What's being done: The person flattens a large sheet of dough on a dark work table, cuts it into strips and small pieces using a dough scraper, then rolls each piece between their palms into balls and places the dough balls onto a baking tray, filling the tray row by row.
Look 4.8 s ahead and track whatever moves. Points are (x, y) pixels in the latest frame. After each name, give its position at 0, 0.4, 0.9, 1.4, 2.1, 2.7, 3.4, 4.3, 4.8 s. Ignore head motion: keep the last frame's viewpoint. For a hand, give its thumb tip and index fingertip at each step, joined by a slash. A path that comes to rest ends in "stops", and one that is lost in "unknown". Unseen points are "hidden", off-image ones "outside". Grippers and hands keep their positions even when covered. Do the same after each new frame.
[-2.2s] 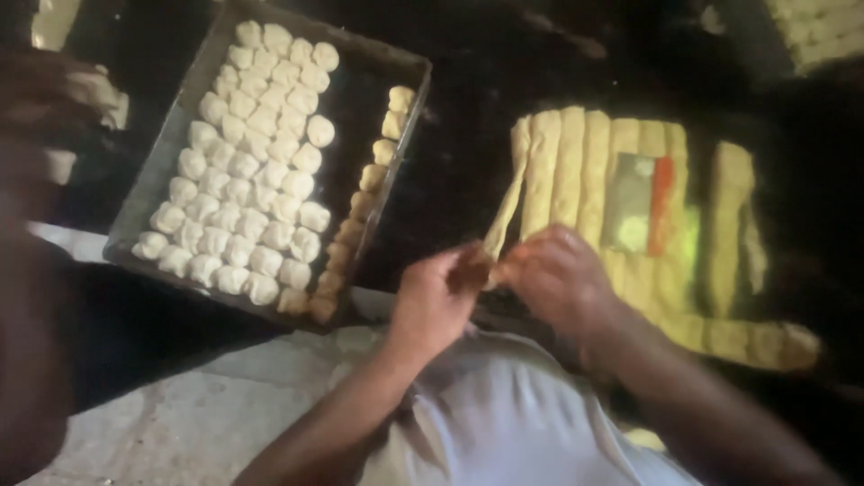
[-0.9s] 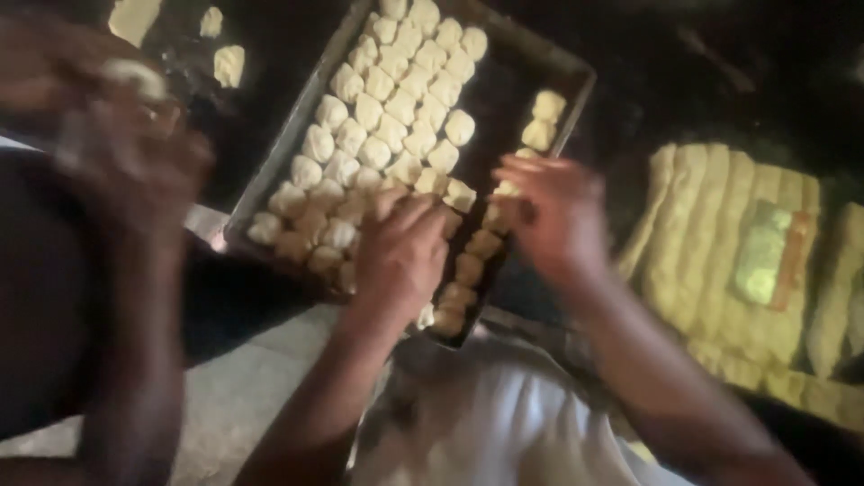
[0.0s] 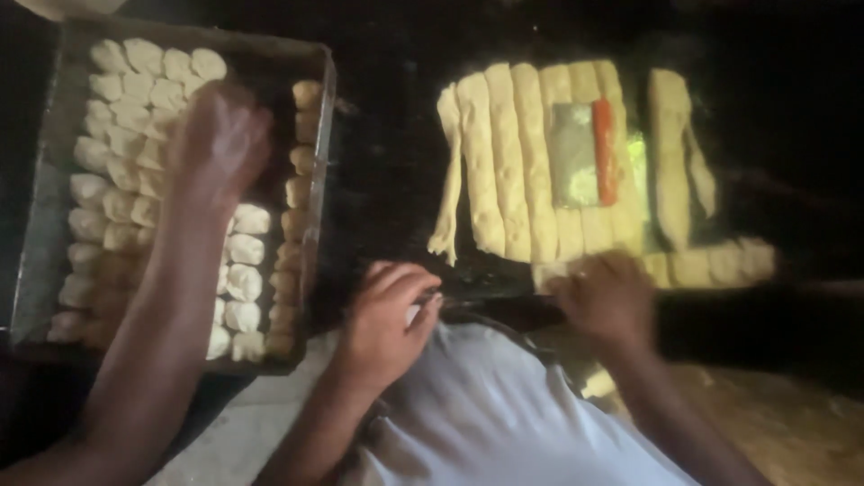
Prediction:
small dough piece: (247, 235) (225, 229) stops
small dough piece: (555, 277) (469, 319) (454, 198) (466, 257) (482, 266) (492, 268) (379, 299) (231, 199) (231, 199)
thin dough strip: (451, 173) (451, 173) (461, 154) (427, 178) stops
left hand: (436, 298)/(434, 279) (472, 332)/(466, 290) (461, 199)/(454, 185) (471, 274)/(472, 262) (478, 279)/(494, 267) (493, 295)/(472, 245) (380, 306)/(385, 270) (282, 268)/(284, 242) (238, 194)/(263, 180)
right hand: (556, 289)/(575, 283) (492, 326)/(495, 309) (462, 258)/(457, 250) (483, 246)/(492, 230) (503, 303)/(505, 298) (500, 269)/(499, 254) (405, 290)/(382, 281) (382, 178)/(369, 162) (558, 253)/(551, 240)

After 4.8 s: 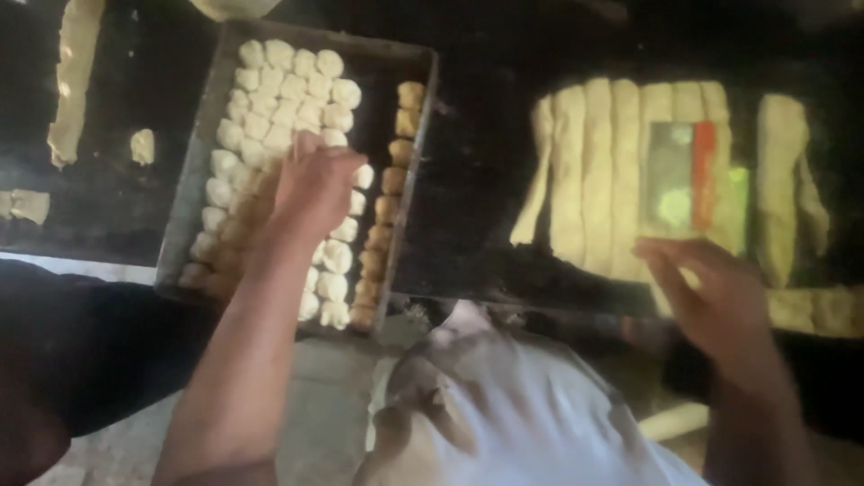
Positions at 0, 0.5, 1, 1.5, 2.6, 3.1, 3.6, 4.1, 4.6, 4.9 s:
small dough piece: (697, 286) (697, 286) (629, 290) (510, 168) (563, 226) (588, 239) (537, 250) (443, 255) (361, 164) (347, 158)
thin dough strip: (540, 170) (540, 170) (540, 170) (533, 145) (526, 153) stops
left hand: (344, 172)/(366, 162) (333, 175)/(352, 157) (520, 281)/(522, 253) (524, 174)/(514, 154) (548, 236)/(564, 225) (575, 256)/(567, 248) (538, 264)/(551, 241) (460, 261)/(466, 240) (351, 247)/(323, 208) (362, 208)/(366, 192)
right hand: (648, 256)/(641, 243) (720, 277)/(716, 258) (632, 307)/(643, 297) (512, 243)/(516, 235) (582, 257)/(572, 225) (592, 223)/(584, 210) (555, 266)/(564, 257) (468, 252)/(447, 230) (371, 155)/(375, 146) (432, 139)/(422, 126)

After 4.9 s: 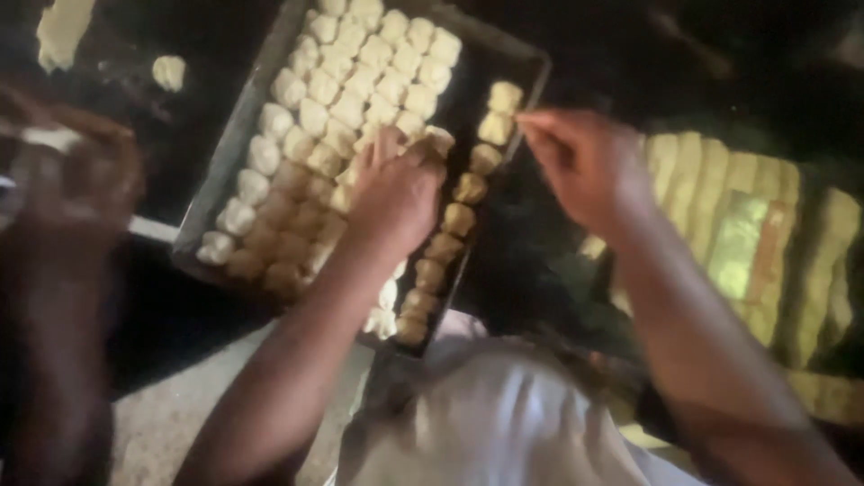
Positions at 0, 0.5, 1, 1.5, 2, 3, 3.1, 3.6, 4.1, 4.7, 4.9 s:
small dough piece: (756, 359) (756, 359) (745, 362) (566, 178) (638, 238) (622, 264) (619, 259) (560, 247) (539, 129) (491, 73) (484, 69)
left hand: (430, 182)/(438, 168) (525, 226)/(530, 214) (611, 331)/(620, 315) (559, 185)/(558, 173) (615, 245)/(631, 232) (599, 274)/(583, 265) (600, 280)/(593, 244) (553, 249)/(557, 236) (496, 297)/(502, 254) (440, 288)/(439, 273) (440, 284)/(439, 269)
right hand: (532, 133)/(522, 117) (780, 332)/(780, 321) (739, 389)/(749, 373) (568, 229)/(578, 221) (636, 264)/(629, 249) (623, 269)/(613, 254) (613, 263)/(615, 249) (565, 269)/(574, 267) (555, 123)/(558, 118) (512, 56)/(511, 42) (496, 74)/(496, 62)

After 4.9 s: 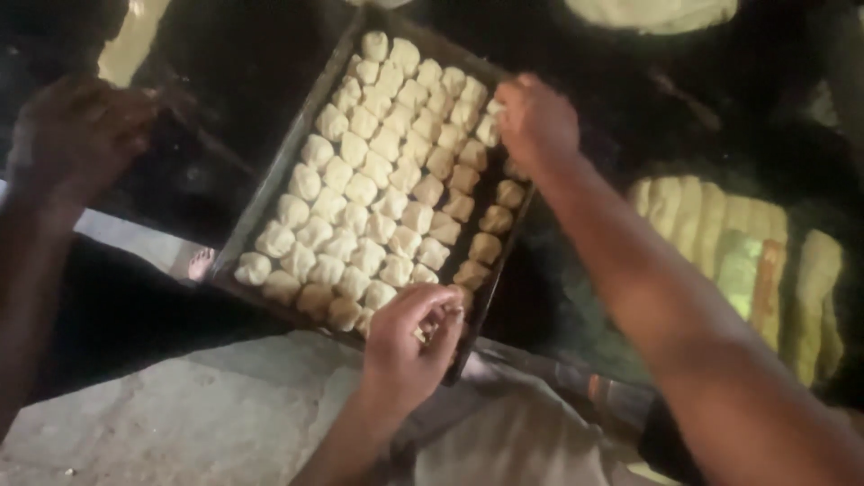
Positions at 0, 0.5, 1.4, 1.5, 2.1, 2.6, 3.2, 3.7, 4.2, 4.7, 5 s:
small dough piece: (497, 108) (500, 103) (507, 92) stops
small dough piece: (804, 404) (804, 404) (804, 404) (813, 406) (756, 395) (627, 327) (664, 315) (660, 325) (613, 302) (551, 283) (591, 163)
left hand: (458, 307)/(458, 293) (452, 309)/(448, 294) (542, 319)/(545, 308) (577, 335)/(581, 322) (626, 366)/(627, 351) (608, 324)/(616, 324) (637, 325)/(631, 308) (625, 328)/(640, 286) (596, 313)/(603, 299) (522, 331)/(513, 270) (506, 234)/(515, 208)
right hand: (506, 112)/(506, 101) (501, 107)/(499, 103) (821, 354)/(814, 340) (801, 389)/(799, 383) (749, 417)/(765, 406) (640, 330)/(651, 308) (651, 307)/(640, 289) (642, 331)/(675, 325) (614, 339)/(618, 324) (555, 281)/(549, 272) (592, 156)/(590, 159)

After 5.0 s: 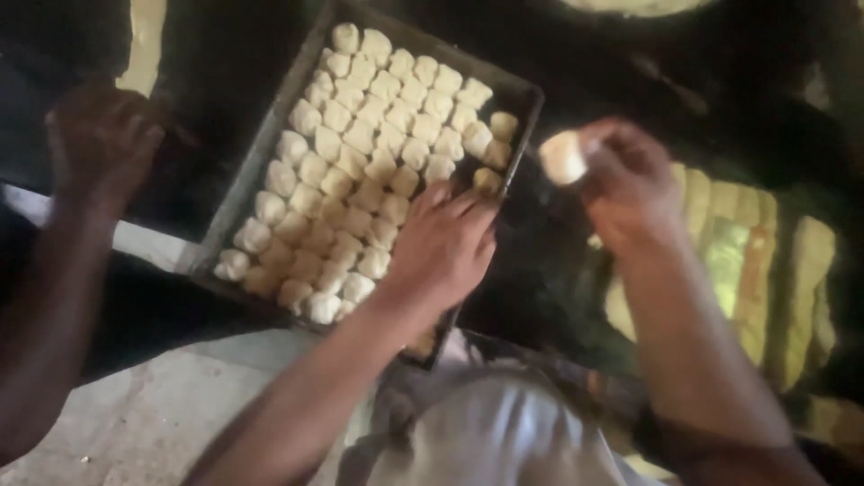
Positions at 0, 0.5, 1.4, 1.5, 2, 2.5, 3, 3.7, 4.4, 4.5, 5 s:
small dough piece: (563, 157) (651, 202) hidden hidden hidden hidden hidden hidden hidden hidden hidden
small dough piece: (830, 416) (830, 416) (830, 416) (830, 416) (830, 416) (788, 425) (619, 318) (622, 316) (547, 279) (550, 282) (579, 311)
left hand: (487, 231)/(494, 205) (514, 131)/(526, 124) (515, 148)/(514, 108) (523, 147)/(514, 126) (580, 211)/(596, 194) (649, 367)/(656, 346) (622, 319)/(630, 306) (626, 294)/(624, 287) (554, 295)/(541, 300) (554, 302)/(538, 302) (588, 332)/(587, 303)
right hand: (570, 151)/(568, 154) (675, 198)/(669, 189) (600, 227)/(599, 202) (667, 274)/(667, 246) outside (810, 432)/(832, 423) (651, 318)/(657, 295) (640, 326)/(643, 310) (670, 285)/(679, 283) (622, 248)/(622, 234) (586, 300)/(588, 290)

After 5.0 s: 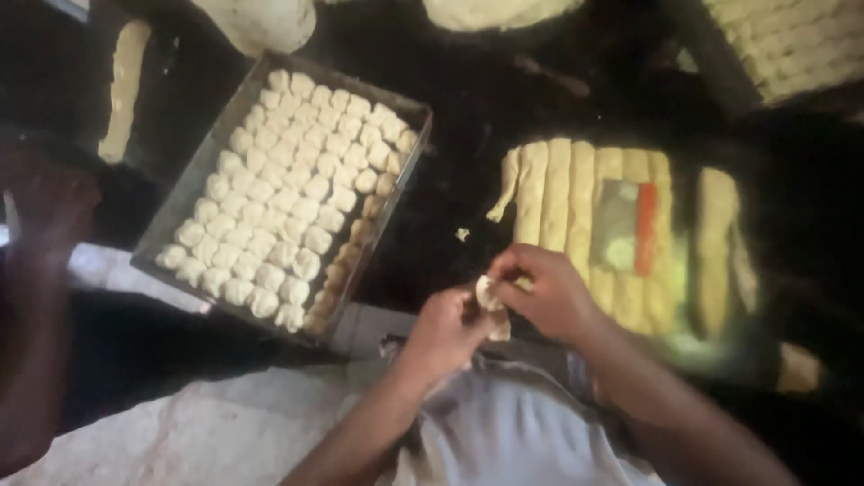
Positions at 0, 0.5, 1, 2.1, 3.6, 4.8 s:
small dough piece: (491, 305) (467, 279) (467, 286) (408, 262) hidden hidden
small dough piece: (798, 369) (798, 369) (798, 369) hidden (668, 365) (569, 296)
left hand: (498, 323)/(496, 296) (470, 284)/(472, 268) (431, 283)/(408, 229) (391, 314)/(390, 280) (638, 367)/(632, 332) (560, 310)/(546, 277)
right hand: (493, 294)/(495, 284) (497, 315)/(490, 302) (480, 279)/(481, 269) (434, 272)/(415, 260) (670, 380)/(677, 339) (571, 312)/(571, 295)

